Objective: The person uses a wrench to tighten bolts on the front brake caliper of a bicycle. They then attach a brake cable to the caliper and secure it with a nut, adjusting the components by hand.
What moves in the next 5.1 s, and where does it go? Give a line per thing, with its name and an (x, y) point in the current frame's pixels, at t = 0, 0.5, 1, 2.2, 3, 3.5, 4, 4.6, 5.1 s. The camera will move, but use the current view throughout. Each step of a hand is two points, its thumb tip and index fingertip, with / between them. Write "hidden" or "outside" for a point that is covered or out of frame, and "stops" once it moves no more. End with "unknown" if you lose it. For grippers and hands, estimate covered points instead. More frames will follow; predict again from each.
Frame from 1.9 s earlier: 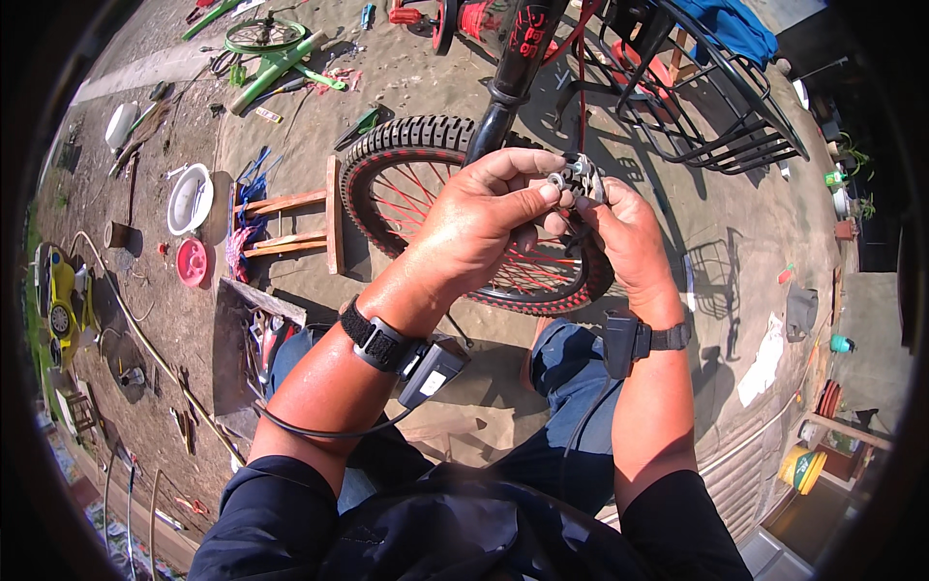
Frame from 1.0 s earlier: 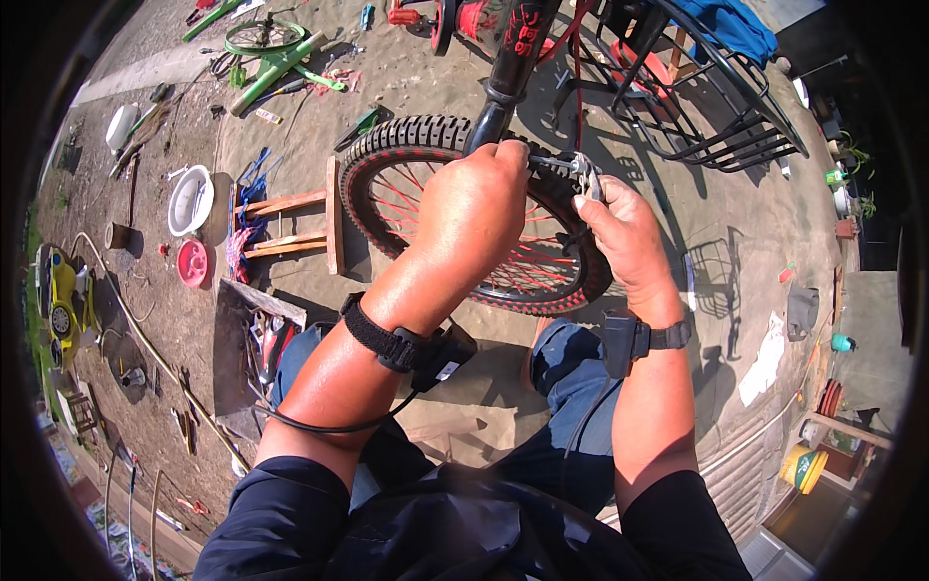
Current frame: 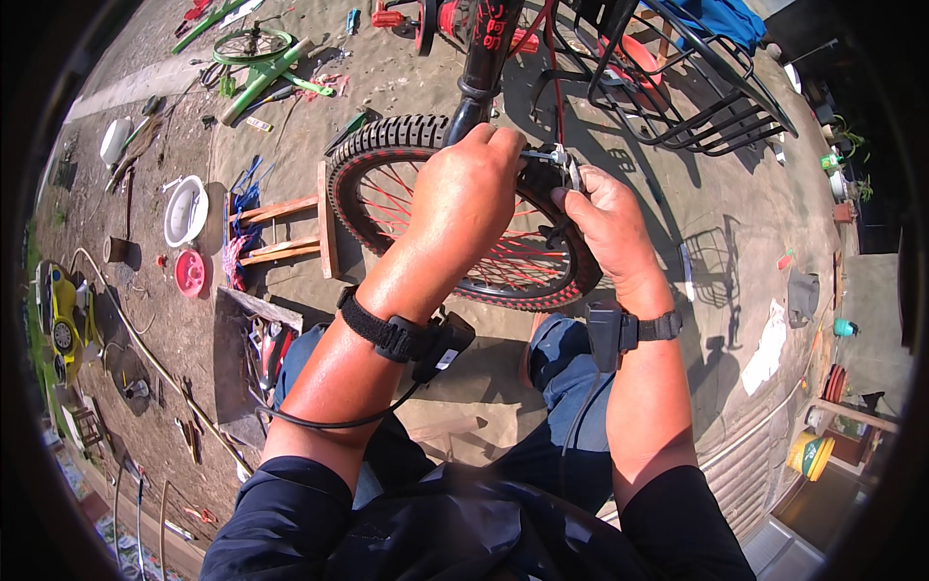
metal brake caliper: (566, 166) (565, 165) (561, 167) (554, 156) (546, 148) (543, 151) (546, 151) (541, 150) (528, 143)
left hand: (512, 165)/(513, 149) (504, 165)/(518, 148) (510, 167)/(524, 149) (463, 136)/(442, 116) (465, 146)/(444, 119) (473, 146)/(453, 120) stops
right hand: (559, 190)/(544, 181) (560, 191)/(543, 179) (557, 195)/(543, 184) (542, 176)/(535, 175) (530, 154)/(526, 158) (529, 151)/(529, 170) (531, 160)/(536, 173) (525, 162)/(536, 179) (507, 158)/(518, 169)

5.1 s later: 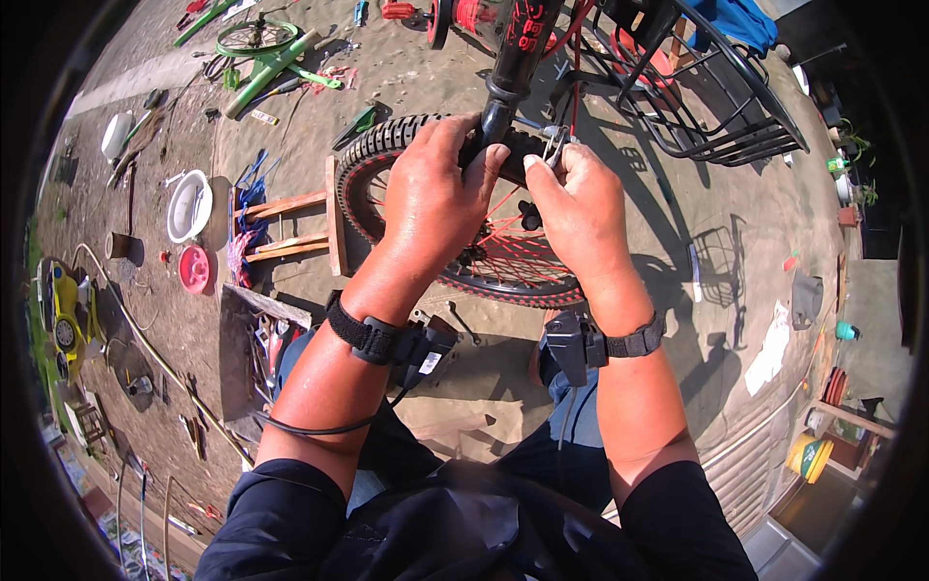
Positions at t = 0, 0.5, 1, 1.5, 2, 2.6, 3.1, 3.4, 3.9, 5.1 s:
left hand: (500, 152)/(480, 122) (505, 162)/(482, 121) (508, 170)/(483, 122) (508, 173)/(483, 123) (508, 175)/(484, 122) (526, 210)/(511, 141) (521, 203)/(506, 185) (522, 201)/(506, 185) (526, 209)/(507, 185) (525, 207)/(515, 182)
right hand: (532, 162)/(542, 173) (532, 160)/(545, 170) (544, 151)/(553, 166) (554, 148)/(561, 170) (550, 144)/(553, 172) (535, 148)/(538, 167) (579, 128)/(577, 155) (581, 117)/(576, 113) (571, 107)/(568, 109) (586, 110)/(576, 97)

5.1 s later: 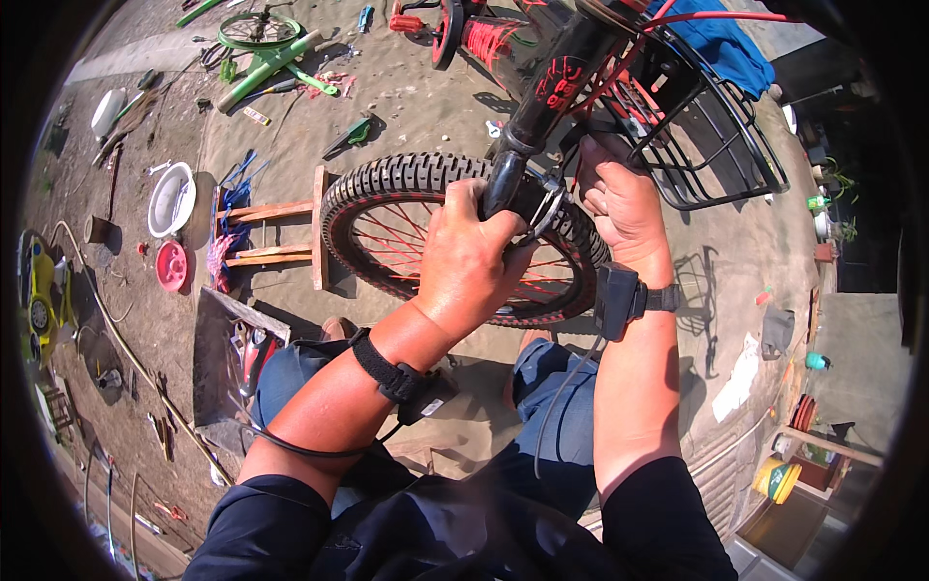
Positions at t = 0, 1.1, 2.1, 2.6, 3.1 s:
black wire bicycle basket: (703, 134) (718, 150) (706, 130) (695, 114) (694, 117)
left hand: (521, 247)/(515, 223) (505, 238)/(500, 220) stops
right hand: (588, 156)/(580, 140) (635, 160)/(622, 203) (632, 153)/(622, 179) (632, 142)/(624, 188) (585, 145)/(573, 133)

